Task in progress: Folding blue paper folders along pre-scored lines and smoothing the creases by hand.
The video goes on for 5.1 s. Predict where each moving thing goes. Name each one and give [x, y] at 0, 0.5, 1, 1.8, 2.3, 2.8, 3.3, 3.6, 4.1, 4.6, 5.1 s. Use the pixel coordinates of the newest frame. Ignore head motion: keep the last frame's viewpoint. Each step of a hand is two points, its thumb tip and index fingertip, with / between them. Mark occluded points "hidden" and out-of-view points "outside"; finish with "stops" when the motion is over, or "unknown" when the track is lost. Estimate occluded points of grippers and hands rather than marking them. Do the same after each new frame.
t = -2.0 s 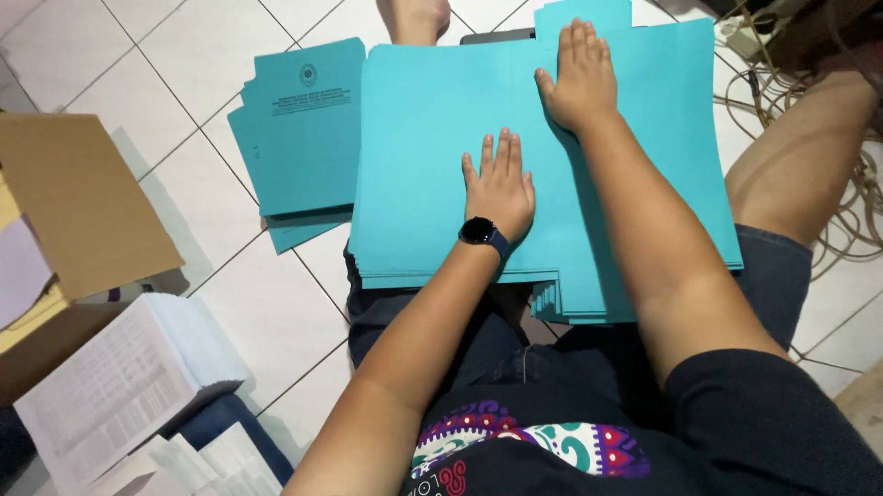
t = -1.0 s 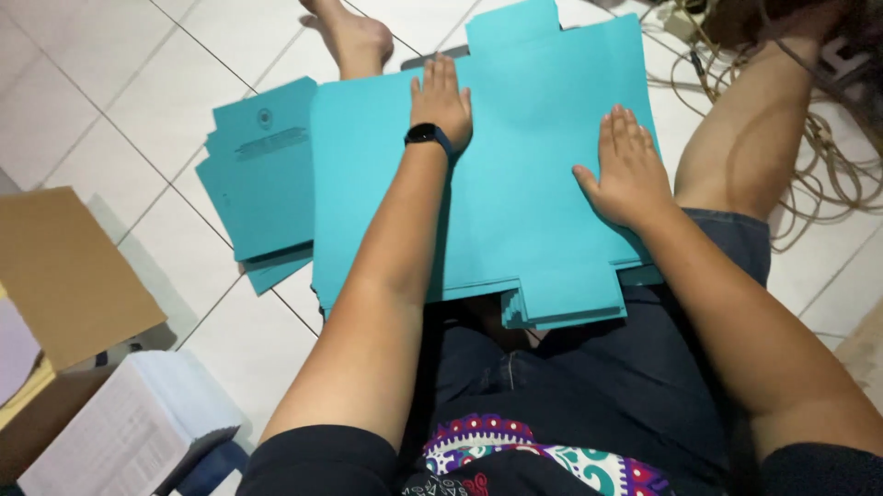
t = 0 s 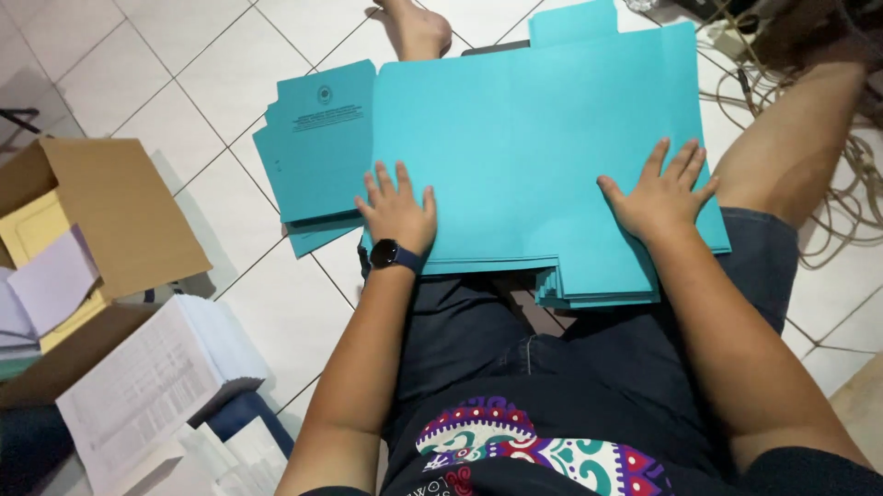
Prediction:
blue paper folder: [538, 152] [439, 158] [439, 158] [439, 158] [439, 158] [439, 158] [439, 158] [439, 158] hidden hidden hidden
blue paper folder: [327, 141] [327, 141] [336, 153] [318, 122] [609, 147] [598, 150] [597, 148] [608, 146] [534, 155] [542, 155] [541, 163]
left hand: [435, 189]/[404, 164] [347, 172]/[336, 160] [294, 196]/[286, 200] [242, 181]/[249, 190] [523, 208]/[513, 175] [535, 229]/[523, 184] [531, 229]/[520, 183] [518, 227]/[518, 188] [364, 157]/[386, 131] [504, 189]/[498, 158] [494, 193]/[479, 159]
right hand: [605, 175]/[663, 142] [418, 190]/[428, 151] [372, 212]/[381, 186] [411, 100]/[414, 72] [692, 192]/[701, 156] [676, 193]/[691, 163] [683, 191]/[693, 186] [666, 187]/[647, 183] [512, 232]/[516, 187] [518, 235]/[515, 196] [482, 108]/[495, 72]

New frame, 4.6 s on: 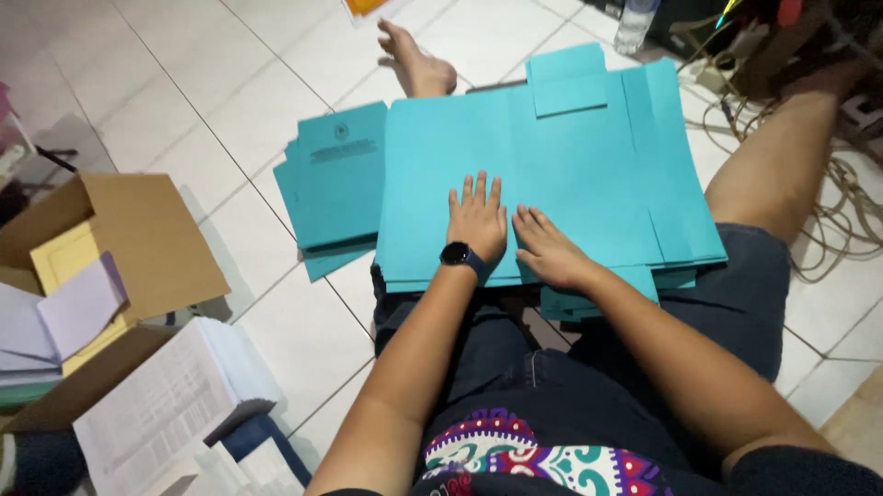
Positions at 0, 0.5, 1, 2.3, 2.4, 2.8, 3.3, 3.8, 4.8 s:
blue paper folder: [538, 179] [536, 186] [531, 182] [522, 181] [523, 179] [519, 187] [518, 181] stops
left hand: [503, 209]/[497, 181] [494, 213]/[480, 182] [502, 215]/[496, 181] [521, 202]/[512, 173] [522, 201]/[511, 171] [522, 205]/[508, 172] [520, 202]/[508, 171] [518, 202]/[508, 169] [522, 199]/[513, 167]
right hand: [517, 253]/[514, 217] [482, 138]/[493, 107] [519, 263]/[517, 224] [616, 207]/[638, 172] [617, 208]/[638, 173] [606, 122]/[624, 89] [620, 187]/[635, 148] [606, 124]/[620, 85] [569, 290]/[576, 213]

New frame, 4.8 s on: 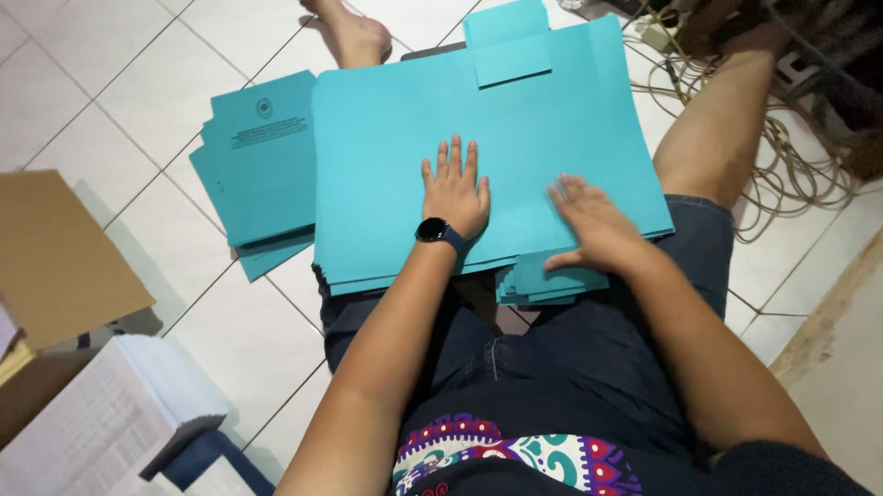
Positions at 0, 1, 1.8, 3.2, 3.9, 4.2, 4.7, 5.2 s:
blue paper folder: [486, 158] [490, 156] [488, 164] [498, 163] [489, 164] [393, 170] stops
blue paper folder: [269, 158] [269, 158] [269, 158] [269, 158] [269, 158] [271, 155] [284, 162] [185, 127]
left hand: [484, 179]/[473, 144] [482, 178]/[473, 145] [522, 68]/[521, 34] [334, 166]/[319, 171] [328, 175]/[337, 174] [246, 206]/[235, 209] [253, 210]/[237, 223] [121, 206]/[133, 199]
right hand: [538, 273]/[541, 191] [531, 211]/[552, 169] [537, 210]/[564, 167] [634, 142]/[655, 128] [375, 186]/[367, 147] [265, 231]/[286, 205] [322, 234]/[326, 223] [240, 157]/[260, 136]

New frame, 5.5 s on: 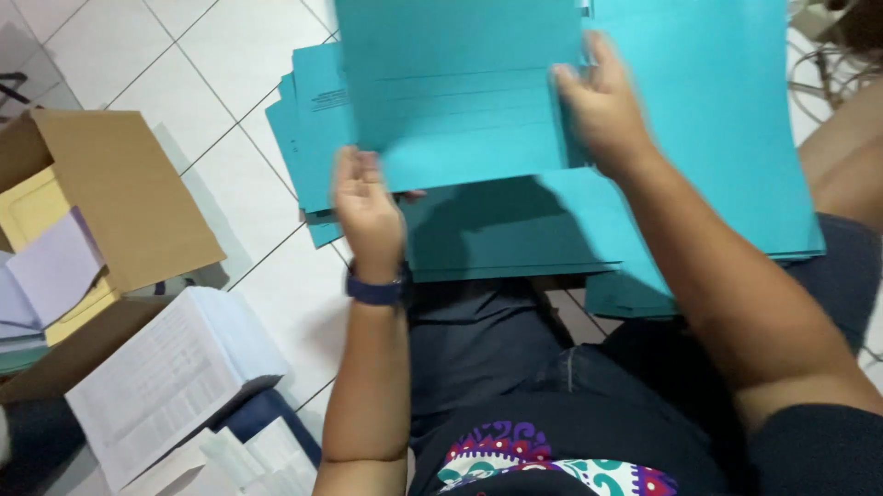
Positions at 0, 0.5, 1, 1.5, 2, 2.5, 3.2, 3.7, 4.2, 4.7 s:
blue paper folder: [462, 69] [663, 131] [654, 127] [649, 127] [644, 110] [587, 144] [595, 141] [594, 137] [577, 139] [581, 138]
left hand: [373, 163]/[370, 152] [574, 197]/[565, 156] [584, 214]/[571, 161] [585, 216]/[570, 162] [564, 198]/[566, 164] [386, 117]/[402, 89] [566, 155]/[567, 120] [568, 156]/[565, 121] stops
right hand: [556, 79]/[582, 36] [752, 179]/[775, 140] [737, 176]/[763, 143] [740, 179]/[763, 170] [735, 158]/[708, 149] [563, 222]/[560, 181] [607, 208]/[616, 163] [705, 172]/[735, 137] [700, 143]/[727, 102] [708, 166]/[733, 122]

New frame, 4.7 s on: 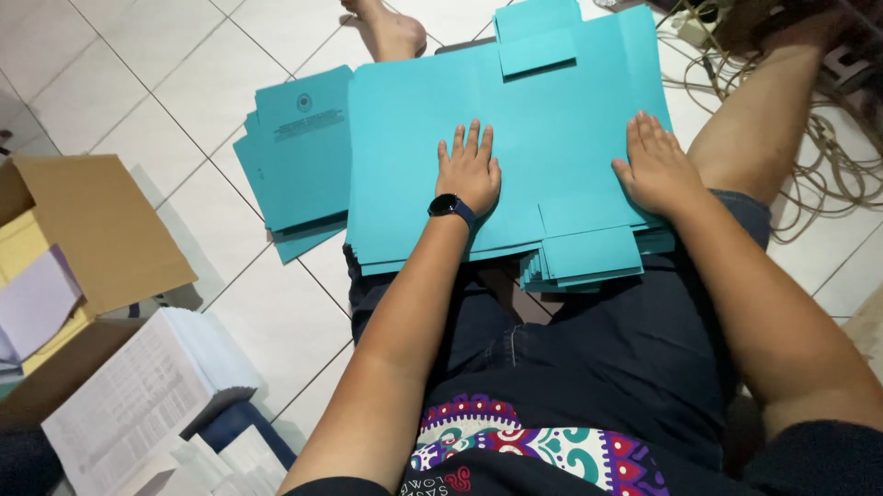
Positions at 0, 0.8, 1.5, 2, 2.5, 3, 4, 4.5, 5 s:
blue paper folder: [510, 145] [523, 140] [513, 146] [502, 143] [498, 141] [494, 134] [498, 147] [491, 156] [467, 149]
left hand: [493, 161]/[484, 128] [491, 163]/[484, 129] [486, 160]/[482, 128] [488, 160]/[482, 127] [493, 164]/[482, 127] [491, 163]/[480, 128] [364, 179]/[351, 172] [366, 173]/[354, 172] [387, 167]/[361, 160]
right hand: [617, 158]/[634, 118] [619, 160]/[613, 114] [570, 247]/[579, 160] [548, 257]/[549, 173] [514, 98]/[534, 57] [487, 85]/[501, 44] [653, 155]/[658, 158] [658, 133]/[655, 150] [495, 189]/[498, 143]

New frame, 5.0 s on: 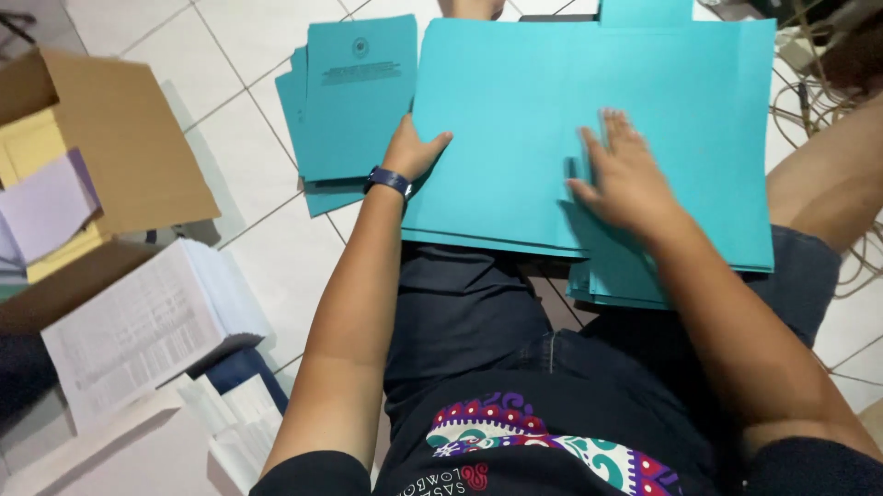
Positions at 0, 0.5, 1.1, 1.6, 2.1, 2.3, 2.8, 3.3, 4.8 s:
blue paper folder: [590, 138] [550, 125] stops
blue paper folder: [359, 99] [359, 99] [365, 100] [339, 65] [660, 107] [655, 119] [649, 138] [673, 138] [668, 137]
left hand: [454, 134]/[424, 120] [358, 144]/[353, 137] [325, 145]/[315, 146] [278, 124]/[272, 110] [453, 69]/[426, 6] outside outside [573, 188]/[571, 155] [583, 218]/[575, 159]
right hand: [575, 183]/[590, 133] [391, 147]/[414, 138] [410, 184]/[424, 196] [427, 77]/[455, 22] [723, 157]/[749, 127] [721, 162]/[741, 131] [711, 180]/[729, 151] [740, 196]/[756, 160] [731, 203]/[745, 197]

